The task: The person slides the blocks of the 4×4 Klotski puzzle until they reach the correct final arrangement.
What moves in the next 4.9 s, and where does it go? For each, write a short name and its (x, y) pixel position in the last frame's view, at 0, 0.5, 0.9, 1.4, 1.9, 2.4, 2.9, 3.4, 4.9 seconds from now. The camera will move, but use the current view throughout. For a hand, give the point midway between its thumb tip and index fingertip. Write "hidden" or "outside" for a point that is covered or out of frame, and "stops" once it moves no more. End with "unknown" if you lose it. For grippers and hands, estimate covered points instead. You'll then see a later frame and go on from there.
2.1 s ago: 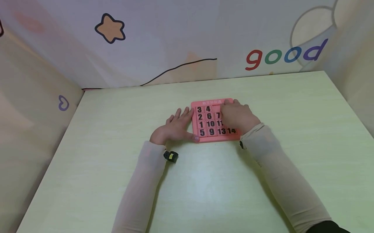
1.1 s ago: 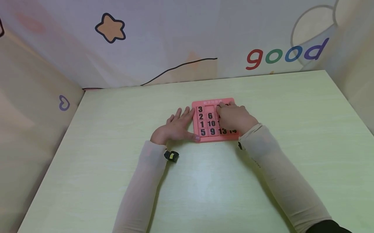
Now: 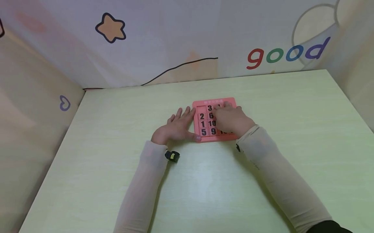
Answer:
pink number 2 tile: (202, 116) (202, 116) (201, 111) stops
pink number 1 tile: (203, 124) (203, 124) (203, 124) (203, 124) (203, 124) (202, 118) stops
pink number 5 tile: (204, 132) (204, 132) (204, 132) (204, 132) (204, 132) (204, 132) (204, 132) (204, 132) (203, 124)
right hand: (214, 116) (207, 121) (204, 120) (204, 121) (204, 130) (203, 125) (203, 127) (204, 137) (202, 137)

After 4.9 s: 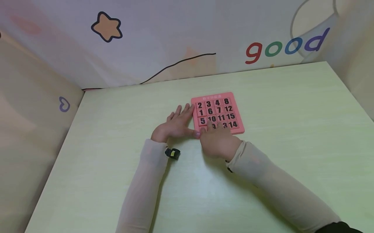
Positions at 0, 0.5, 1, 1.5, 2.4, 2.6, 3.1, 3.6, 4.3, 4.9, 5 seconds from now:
pink number 13 tile: (224, 126) (224, 126) (224, 126) hidden hidden hidden hidden hidden (223, 126) (213, 127) (214, 126)
right hand: (202, 134) (196, 129) (197, 130) (197, 130) (206, 125) (208, 125) (207, 126) (203, 132) (209, 133) (201, 133) (201, 133)

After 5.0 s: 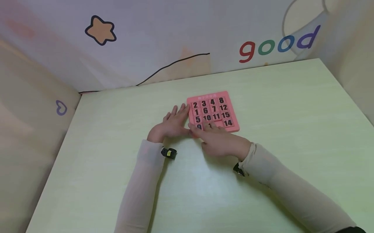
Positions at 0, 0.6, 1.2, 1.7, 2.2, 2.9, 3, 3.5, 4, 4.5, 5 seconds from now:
pink number 14 tile: (228, 123) (228, 122) (219, 125) stops
pink number 15 tile: (226, 115) (226, 115) (226, 115) (225, 115) (227, 123) hidden hidden hidden hidden (228, 124) (228, 124)
pink number 12 tile: (224, 107) (224, 107) (224, 107) (224, 107) (224, 107) (225, 113) (225, 113) (225, 115) (225, 116) hidden hidden
pink number 8 tile: (221, 100) (221, 100) (221, 100) (221, 100) (221, 100) (223, 104) (223, 104) (223, 105) (224, 108) hidden hidden
right hand: (197, 132) (208, 131) (204, 131) (219, 122) (219, 124) (221, 118) (221, 120) (220, 112) (220, 114) (214, 108) (221, 108)

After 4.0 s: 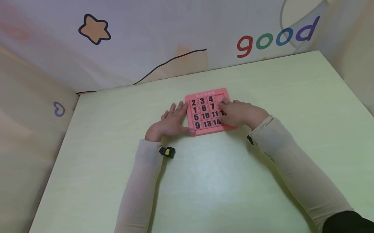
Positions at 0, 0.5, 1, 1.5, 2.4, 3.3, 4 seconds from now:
pink number 4 tile: (211, 99) (210, 99) (217, 98) stops
pink number 3 tile: (202, 101) (202, 101) (202, 101) (202, 101) (210, 99) stops
pink number 2 tile: (193, 102) (193, 102) (193, 102) (193, 102) (193, 102) (198, 101) (202, 101)
right hand: (219, 111) (211, 105) (219, 105) (207, 106) (212, 107) (201, 110) (198, 119)

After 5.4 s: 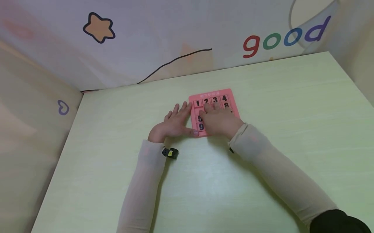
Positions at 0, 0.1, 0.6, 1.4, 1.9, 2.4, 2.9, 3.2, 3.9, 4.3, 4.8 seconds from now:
pink number 5 tile: (200, 118) (200, 118) (200, 118) (199, 112) stops
pink number 9 tile: (201, 127) (201, 127) (201, 127) (201, 127) (202, 126) (201, 124) (200, 122) (200, 118) stops
right hand: (202, 119) (201, 121) (202, 125) (201, 120) (201, 129) unknown

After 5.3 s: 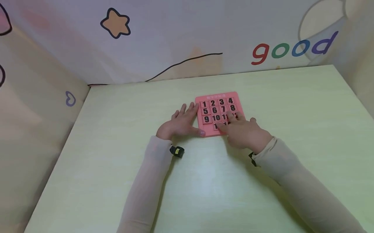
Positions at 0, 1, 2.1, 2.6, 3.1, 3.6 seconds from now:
pink number 13 tile: (218, 126) (217, 126) (208, 127) stops
pink number 14 tile: (226, 124) (226, 124) hidden (226, 125) (218, 125) (218, 126)
right hand: (223, 129) (221, 130) (220, 128) (224, 129) (215, 135) (220, 130)

